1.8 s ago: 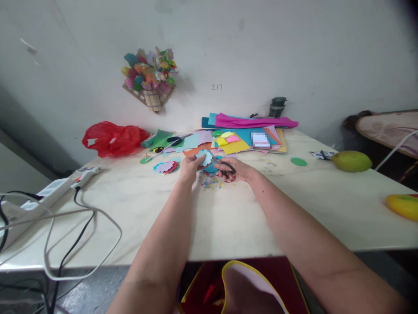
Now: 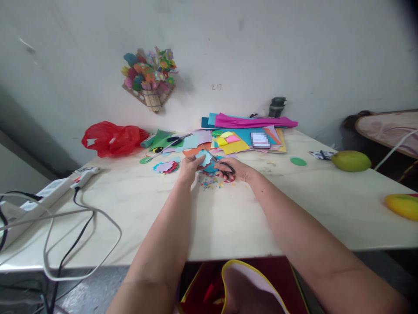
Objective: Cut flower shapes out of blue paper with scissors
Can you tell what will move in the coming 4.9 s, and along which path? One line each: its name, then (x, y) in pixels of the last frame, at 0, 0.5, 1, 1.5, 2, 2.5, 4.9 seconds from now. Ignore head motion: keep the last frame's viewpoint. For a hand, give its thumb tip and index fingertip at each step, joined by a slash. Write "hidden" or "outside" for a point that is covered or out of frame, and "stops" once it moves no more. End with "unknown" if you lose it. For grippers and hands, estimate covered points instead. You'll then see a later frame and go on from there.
left hand: (208, 156)/(203, 159) (207, 155)/(201, 151) (207, 156)/(196, 146) stops

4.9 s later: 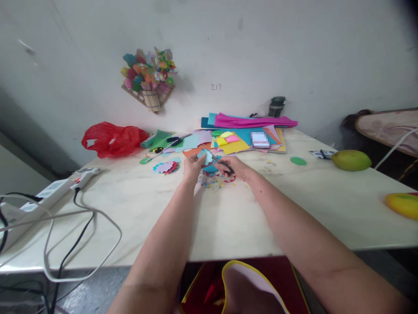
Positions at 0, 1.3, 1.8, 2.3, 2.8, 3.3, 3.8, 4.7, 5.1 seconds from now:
right hand: (213, 166)/(219, 168) (204, 162)/(210, 166) (203, 164)/(208, 165) (207, 161)/(212, 162) (211, 158)/(216, 163) (211, 161)/(216, 165) (210, 162)/(216, 167) (216, 167)/(222, 170) (215, 168)/(223, 169)

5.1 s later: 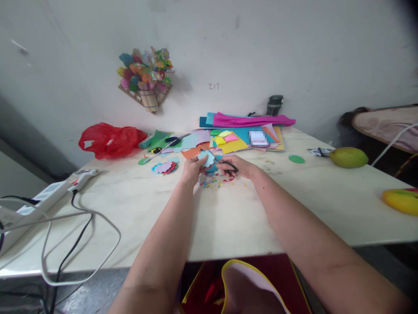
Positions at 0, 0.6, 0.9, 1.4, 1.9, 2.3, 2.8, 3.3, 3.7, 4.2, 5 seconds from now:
black-handled scissors: (222, 163) (222, 163) (220, 162) (218, 160) (215, 161) (214, 163) (214, 163) (217, 158) stops
right hand: (214, 168)/(221, 169) (214, 168)/(220, 169) (212, 165)/(218, 168) (208, 161)/(215, 166) (204, 159)/(211, 164) (202, 160)/(208, 164) (203, 161)/(208, 163) (209, 159)/(214, 165) stops

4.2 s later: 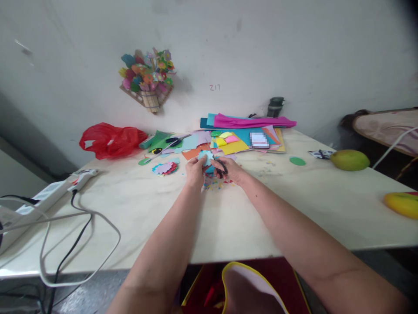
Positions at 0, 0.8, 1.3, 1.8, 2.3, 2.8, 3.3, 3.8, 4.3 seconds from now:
light blue paper flower: (206, 158) (206, 158) (206, 158) (205, 159) (214, 164) (216, 167) (218, 167) (216, 162) (209, 159)
black-handled scissors: (218, 161) (218, 161) (218, 161) (219, 159) (225, 152) stops
left hand: (208, 154)/(204, 160) (208, 155)/(203, 162) (209, 153)/(204, 161) (208, 154)/(203, 160) (218, 162)/(214, 166) (222, 167)/(215, 162) (223, 167)/(217, 163) (219, 163)/(213, 165) (212, 158)/(206, 161)
right hand: (208, 161)/(213, 167) (208, 161)/(213, 167) (207, 162)/(214, 167) (210, 161)/(216, 164) (216, 158)/(221, 153) (218, 163)/(219, 156) (217, 163)/(219, 155) (219, 159)/(221, 152) (214, 158)/(220, 155)

